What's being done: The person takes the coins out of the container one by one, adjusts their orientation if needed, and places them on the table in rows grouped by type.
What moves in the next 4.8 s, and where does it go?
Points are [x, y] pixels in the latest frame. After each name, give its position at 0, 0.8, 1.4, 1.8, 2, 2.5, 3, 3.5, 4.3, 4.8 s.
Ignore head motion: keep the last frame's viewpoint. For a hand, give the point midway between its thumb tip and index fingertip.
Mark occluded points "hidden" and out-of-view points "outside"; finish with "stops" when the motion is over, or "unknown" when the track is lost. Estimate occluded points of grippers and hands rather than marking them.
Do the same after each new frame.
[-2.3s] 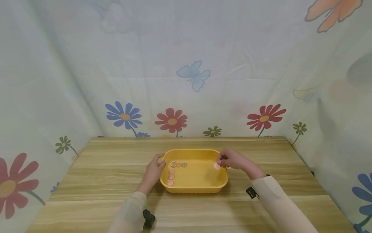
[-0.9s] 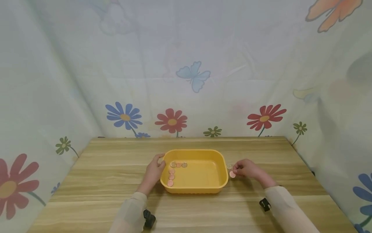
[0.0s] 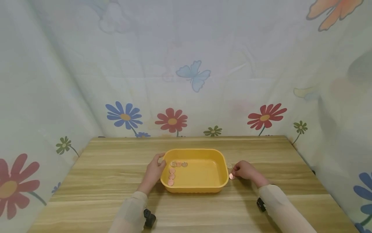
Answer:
right hand: [228, 174] [228, 174] [229, 171] [227, 158] [225, 154] [210, 152] [193, 154] [180, 161] [169, 175] [166, 179]

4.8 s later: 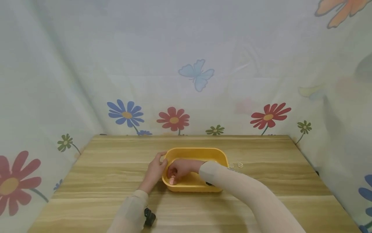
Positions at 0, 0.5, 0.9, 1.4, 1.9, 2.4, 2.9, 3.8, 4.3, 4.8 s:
copper coin: [173, 181] [173, 179] [174, 176] [175, 171] [179, 167] [183, 162] [193, 158] [217, 158] [227, 162] [235, 166]
right hand: [167, 178] [168, 177] [170, 173] [174, 167] [177, 162] [181, 159] [191, 155] [215, 155] [224, 158] [232, 162]

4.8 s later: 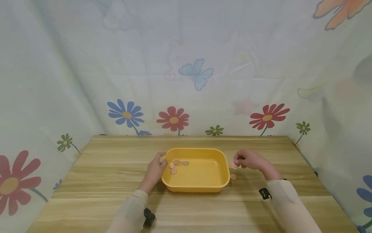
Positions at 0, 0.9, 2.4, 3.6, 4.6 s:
copper coin: [234, 166] [243, 175] stops
right hand: [231, 162] [241, 172] [241, 172] [238, 163] [204, 146]

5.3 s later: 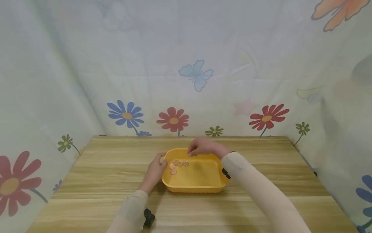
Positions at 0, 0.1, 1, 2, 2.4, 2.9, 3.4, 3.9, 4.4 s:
copper coin: [173, 172] [173, 172] [173, 172] [174, 171] [175, 170] [181, 165] [191, 161] [209, 162] [225, 164]
right hand: [186, 154] [184, 155] [172, 167] [171, 169] [173, 167] [178, 161] [188, 157] [207, 157] [220, 161]

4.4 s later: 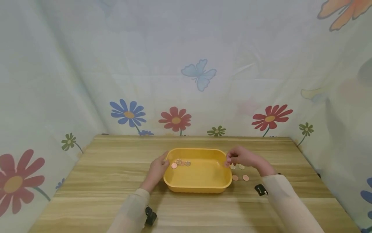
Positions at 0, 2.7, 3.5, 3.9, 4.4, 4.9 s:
copper coin: [228, 164] hidden [256, 177] stops

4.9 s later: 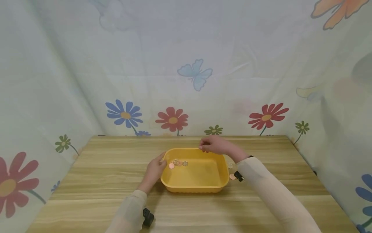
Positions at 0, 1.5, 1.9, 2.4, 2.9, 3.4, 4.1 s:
right hand: [197, 148] [176, 160] [173, 163] [172, 165] [172, 165] [174, 166] [177, 162]

